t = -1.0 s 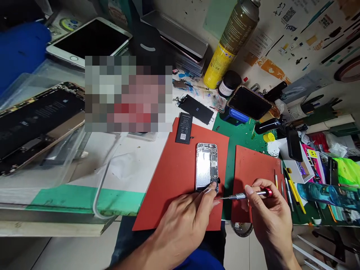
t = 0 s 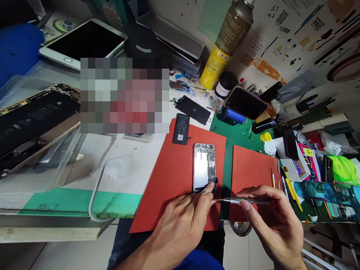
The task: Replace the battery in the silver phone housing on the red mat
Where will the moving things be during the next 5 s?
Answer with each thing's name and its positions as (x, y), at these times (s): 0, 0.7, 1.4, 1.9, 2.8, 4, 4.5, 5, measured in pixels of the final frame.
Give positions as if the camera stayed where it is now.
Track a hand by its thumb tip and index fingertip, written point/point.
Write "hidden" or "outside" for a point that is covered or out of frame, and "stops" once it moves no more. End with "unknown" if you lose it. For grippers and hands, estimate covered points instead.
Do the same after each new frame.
silver precision screwdriver with red cap: (245, 201) (234, 190) (230, 190) (225, 189) (226, 190) (290, 190) (282, 175) (275, 190)
left hand: (210, 203)/(216, 191) (204, 205)/(212, 198) (203, 207)/(212, 197) (204, 208)/(214, 196) (204, 206)/(213, 195) (198, 204)/(219, 194) unknown
right hand: (244, 205)/(252, 194) (236, 192)/(236, 186) (231, 192)/(226, 185) (229, 190)/(220, 188) (226, 189)/(219, 188) (284, 186)/(292, 188) (281, 174)/(287, 177) (274, 185)/(279, 187)

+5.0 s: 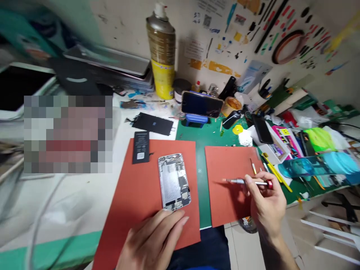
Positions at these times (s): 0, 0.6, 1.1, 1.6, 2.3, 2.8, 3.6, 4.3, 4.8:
silver precision screwdriver with red cap: (249, 182) (216, 205) (216, 216) (222, 208) (208, 193) (204, 189) (195, 195) (192, 194) (187, 195)
right hand: (246, 177)/(254, 178) (216, 198)/(222, 195) (219, 220)/(222, 212) (222, 210)/(227, 199) (208, 193)/(211, 187) (204, 189)/(206, 184) (197, 196)/(189, 198) (194, 194)/(186, 198) (192, 194)/(180, 194)

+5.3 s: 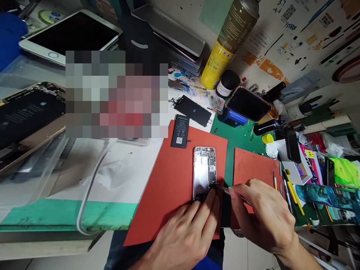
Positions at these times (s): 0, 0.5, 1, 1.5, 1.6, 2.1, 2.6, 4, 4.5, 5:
silver precision screwdriver with red cap: (234, 194) (234, 193) (236, 194) (253, 209) (251, 210) (245, 209) (245, 210) (238, 214) (238, 212) (247, 205)
left hand: (207, 221)/(216, 204) (205, 219)/(216, 202) (206, 221)/(217, 201) (204, 227)/(216, 212) (205, 226)/(215, 211) (202, 220)/(214, 205) stops
right hand: (237, 195)/(230, 194) (234, 189)/(231, 193) (235, 188)/(234, 192) (248, 203)/(254, 205) (247, 206)/(252, 208) (244, 205)/(249, 207) (244, 205)/(248, 210) (239, 211)/(235, 216) (238, 208)/(237, 218) (244, 203)/(246, 210)

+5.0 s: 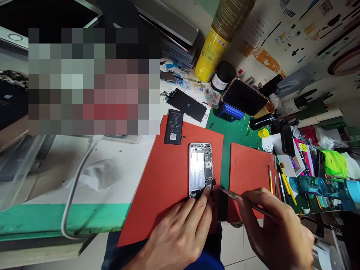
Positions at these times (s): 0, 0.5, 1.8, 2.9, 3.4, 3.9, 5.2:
silver precision screwdriver with red cap: (243, 201) (238, 192) (234, 196) (232, 196) (261, 199) (269, 221) (227, 207)
right hand: (240, 199)/(242, 206) (237, 189)/(240, 195) (235, 194)/(234, 196) (231, 196)/(231, 201) (259, 203)/(268, 204) (255, 219)/(262, 220) (226, 208)/(226, 204)

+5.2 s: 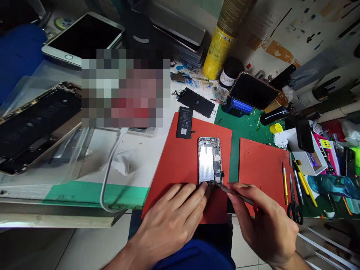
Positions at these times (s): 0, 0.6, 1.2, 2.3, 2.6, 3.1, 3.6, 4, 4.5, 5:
silver precision screwdriver with red cap: (234, 194) (227, 193) (228, 193) (240, 200) (237, 203) (236, 202) (238, 200) (237, 201) (233, 201) (232, 198)
right hand: (233, 196)/(233, 190) (226, 190)/(229, 199) (227, 187)/(231, 201) (238, 194)/(245, 205) (236, 197)/(239, 210) (237, 198)/(239, 213) (237, 193)/(242, 205) (236, 198)/(237, 204) (236, 200)/(234, 212) (232, 198)/(235, 214)

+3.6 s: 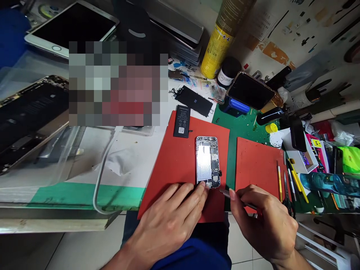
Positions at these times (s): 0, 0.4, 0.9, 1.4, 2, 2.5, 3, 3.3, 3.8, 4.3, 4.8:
silver precision screwdriver with red cap: (236, 199) (236, 199) (232, 199) (230, 196) (265, 187) (246, 178) (238, 177) (233, 176) (275, 178) (240, 159) (244, 170)
open silver phone housing: (208, 161) (208, 161) (207, 161) (207, 162) (207, 161) (207, 160) (206, 160) (206, 160) (207, 162) (208, 164) (212, 175)
left hand: (196, 203)/(207, 192) (195, 204)/(207, 192) (195, 204)/(204, 196) (196, 204)/(202, 199) (204, 202)/(215, 185) (209, 196)/(215, 180) (205, 198)/(213, 182) (204, 197)/(214, 182) (204, 193)/(215, 177) (202, 195)/(209, 186) (193, 204)/(195, 183)
right hand: (235, 192)/(240, 203) (234, 197)/(235, 202) (234, 199)/(232, 210) (231, 196)/(233, 212) (258, 186)/(268, 189) (240, 178)/(245, 182) (235, 183)/(235, 185) (232, 182)/(231, 191) (262, 182)/(272, 185) (237, 169)/(230, 168) (231, 193)/(212, 188)

